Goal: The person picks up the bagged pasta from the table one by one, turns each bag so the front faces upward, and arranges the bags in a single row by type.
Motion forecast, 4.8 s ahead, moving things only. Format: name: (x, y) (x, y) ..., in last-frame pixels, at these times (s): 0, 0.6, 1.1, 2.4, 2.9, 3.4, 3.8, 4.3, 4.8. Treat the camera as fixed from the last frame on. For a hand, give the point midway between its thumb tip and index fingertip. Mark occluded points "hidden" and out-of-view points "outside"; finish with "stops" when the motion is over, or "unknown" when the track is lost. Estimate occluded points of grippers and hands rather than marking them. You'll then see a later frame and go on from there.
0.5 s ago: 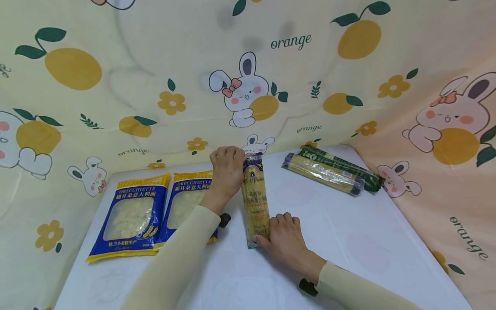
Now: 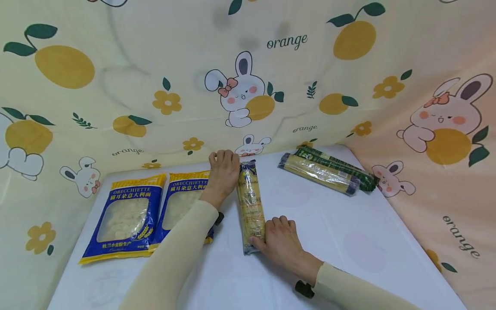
gold spaghetti pack with dark ends: (251, 207) (249, 211) (245, 207) (233, 207) stops
La Sicilia spaghetti pack with blue label: (319, 174) (319, 174) (319, 174) (317, 173) (307, 178) (298, 182) (285, 193) (281, 196) (274, 204)
left hand: (238, 161) (251, 187) (264, 200) (250, 201) stops
right hand: (264, 237) (267, 233) (285, 215) (324, 178) (314, 187) (310, 192) (303, 209) (289, 218) (280, 229)

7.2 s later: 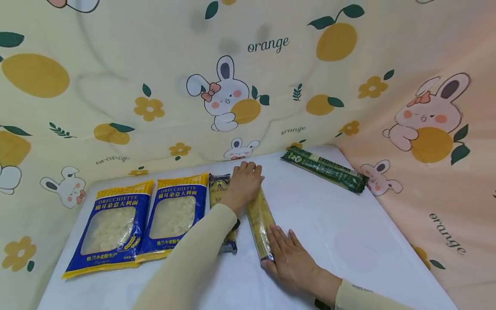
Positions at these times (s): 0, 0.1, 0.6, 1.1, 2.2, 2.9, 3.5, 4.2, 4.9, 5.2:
La Sicilia spaghetti pack with blue label: (261, 216) (261, 217) (262, 221) (263, 221) (254, 200) (259, 194) (261, 193) (254, 197) (258, 207) (259, 214)
left hand: (265, 173) (266, 175) (263, 184) (263, 180) (248, 156) (250, 152) (259, 152) (250, 155) (246, 161) (245, 168)
right hand: (270, 245) (271, 245) (272, 247) (272, 247) (280, 236) (281, 232) (274, 234) (271, 229) (275, 239) (276, 241)

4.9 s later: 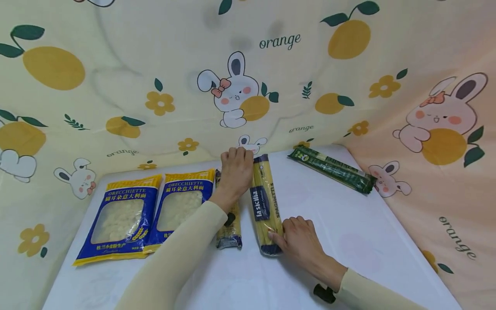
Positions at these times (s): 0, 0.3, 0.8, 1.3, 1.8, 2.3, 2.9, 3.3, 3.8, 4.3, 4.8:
La Sicilia spaghetti pack with blue label: (264, 204) (265, 211) (265, 210) (266, 214) (267, 215) (263, 212) (254, 203) stops
left hand: (254, 158) (252, 165) (253, 165) (255, 163) (263, 189) (270, 213) (261, 204) stops
right hand: (281, 236) (282, 239) (282, 237) (283, 237) (286, 230) (277, 230) (267, 220) (267, 220) (299, 193) (333, 175) (331, 178)

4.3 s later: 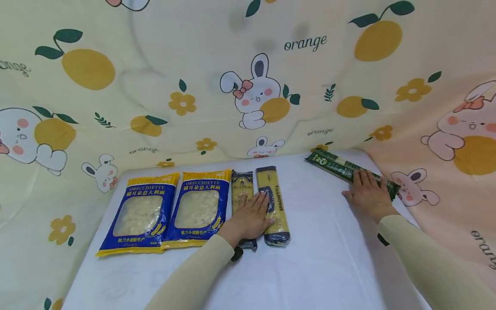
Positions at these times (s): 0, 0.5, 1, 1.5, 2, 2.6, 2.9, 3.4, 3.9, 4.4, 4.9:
green Olivoila spaghetti pack: (351, 173) (349, 175) (342, 184) (320, 199) (314, 202) (303, 214) (305, 221) (308, 225) (310, 225) (311, 214) (306, 195)
right hand: (352, 180) (351, 183) (333, 198) (314, 219) (310, 229) (301, 247) (314, 248) (324, 253) (324, 253) (324, 249) (323, 231)

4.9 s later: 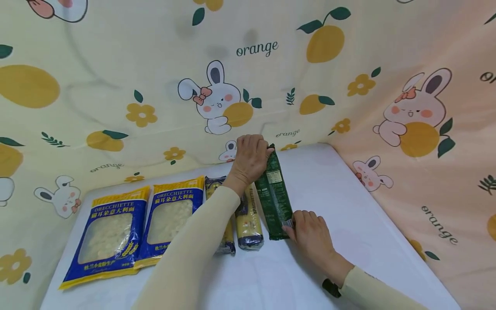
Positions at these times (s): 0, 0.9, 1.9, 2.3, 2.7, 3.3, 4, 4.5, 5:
green Olivoila spaghetti pack: (273, 193) (273, 189) (280, 183) (276, 183) (270, 186) (266, 187) (271, 193) (278, 201) (278, 210)
left hand: (273, 148) (275, 147) (284, 150) (273, 148) (261, 148) (253, 149) (256, 153) (262, 159) (265, 164)
right hand: (295, 226) (293, 225) (294, 224) (288, 223) (294, 215) (287, 214) (292, 221) (299, 225) (298, 226)

